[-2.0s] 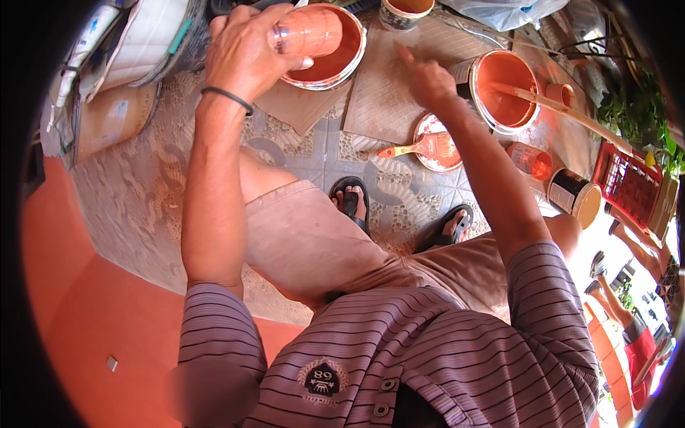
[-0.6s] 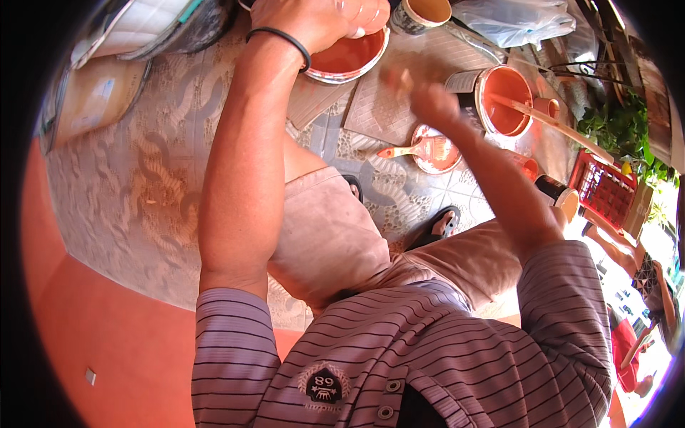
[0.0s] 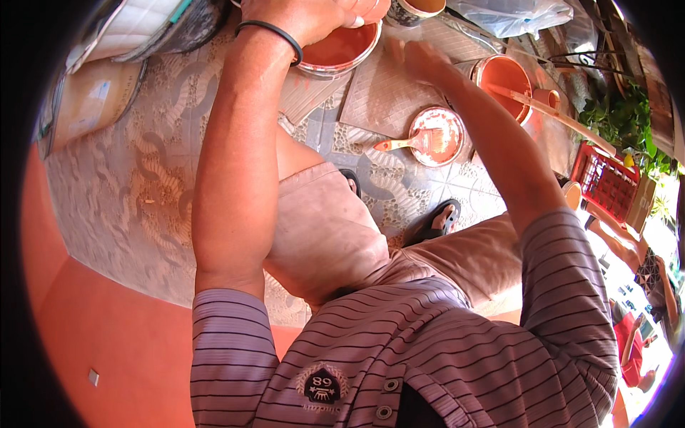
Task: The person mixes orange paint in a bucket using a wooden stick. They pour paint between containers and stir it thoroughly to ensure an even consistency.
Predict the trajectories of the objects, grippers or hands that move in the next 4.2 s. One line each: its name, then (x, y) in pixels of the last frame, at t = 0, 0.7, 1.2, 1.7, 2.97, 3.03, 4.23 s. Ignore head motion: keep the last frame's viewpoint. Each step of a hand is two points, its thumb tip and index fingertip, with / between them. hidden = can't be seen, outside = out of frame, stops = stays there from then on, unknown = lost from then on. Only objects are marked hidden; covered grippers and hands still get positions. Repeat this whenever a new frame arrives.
paintbrush with orange-tipped wooden handle: (396, 50) (389, 101) (372, 143) (375, 123) (294, 117) (298, 116) (311, 106)
paintbrush with orange-tipped wooden handle: (412, 142) (412, 142) (412, 142) (412, 142) (412, 142) (412, 142) (411, 80)
left hand: (354, 12)/outside (332, 14)/outside (343, 9)/outside outside (337, 13)/outside (342, 12)/outside (384, 8)/outside
right hand: (405, 70)/(399, 58) (401, 116)/(393, 103) (398, 135)/(399, 130) (397, 140)/(399, 139) (300, 129)/(301, 140) (304, 138)/(304, 148) (410, 101)/(414, 109)

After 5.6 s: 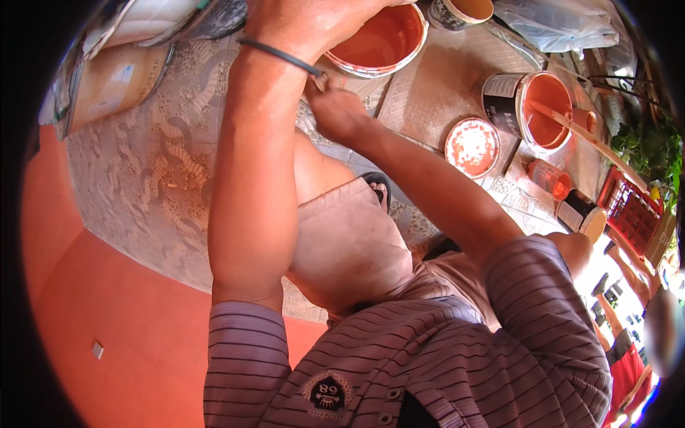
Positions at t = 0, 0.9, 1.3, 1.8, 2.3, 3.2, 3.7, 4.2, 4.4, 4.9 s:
paint-coated clear plastic cup: hidden hidden (473, 3) (377, 12) (396, 17) (502, 42) (517, 63) (517, 68) (506, 35) (497, 16)
paintbrush with orange-tipped wooden handle: (319, 81) (307, 98) stops
long hollow wooden stirring stick: (592, 139) (592, 139) (592, 139) (592, 139) (611, 144) (626, 158) (609, 149) (589, 141) (581, 138) (603, 136)
left hand: outside outside outside (352, 29)/outside (359, 34)/outside (504, 79)/(490, 18) (522, 91)/(515, 33) (528, 93)/(549, 35) (530, 60)/outside (514, 39)/outside
right hand: (323, 111)/(310, 80) (316, 90)/(313, 93) (291, 101)/(304, 83) (591, 166)/(578, 168) (579, 114)/(573, 112) (571, 112)/(570, 105) (576, 105)/(578, 105) (576, 104)/(580, 102) (570, 112)/(575, 109) (567, 109)/(571, 108)

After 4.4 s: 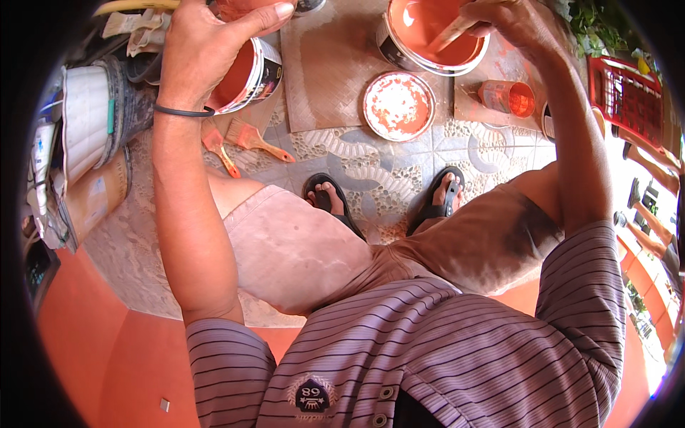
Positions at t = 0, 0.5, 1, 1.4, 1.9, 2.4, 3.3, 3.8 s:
paint-coated clear plastic cup: (252, 7) outside outside outside outside (146, 8) outside (285, 0)
long hollow wooden stirring stick: (462, 24) outside (553, 8) (555, 5) outside outside (517, 5) (545, 5)
left hand: (290, 2)/outside outside outside outside outside unknown
right hand: (468, 7)/(472, 1) (458, 6)/(466, 2) (457, 11)/(461, 10) (450, 12)/(451, 13) (445, 11)/(450, 9) (458, 9)/(462, 7) (456, 12)/(463, 12) (469, 10)/(475, 11)

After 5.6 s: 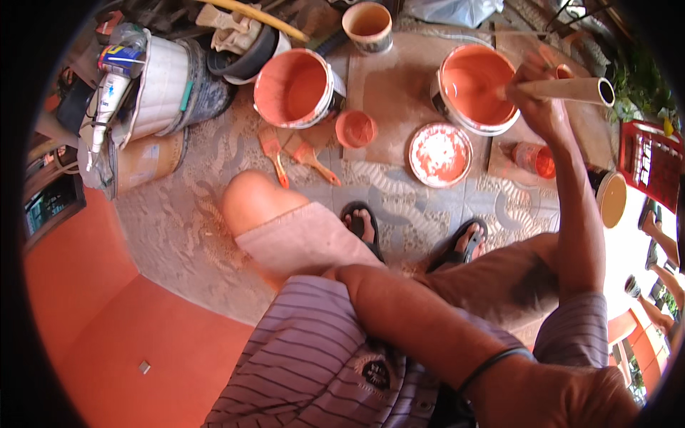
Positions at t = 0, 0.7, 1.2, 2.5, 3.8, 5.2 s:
long hollow wooden stirring stick: (554, 90) (526, 100) (520, 85) (537, 89) (534, 88) (539, 92)
right hand: (502, 91)/(508, 94) (488, 88)/(491, 83) (492, 83)/(495, 77) (495, 79)/(497, 80) (497, 83)/(499, 89) (496, 77)/(502, 81)

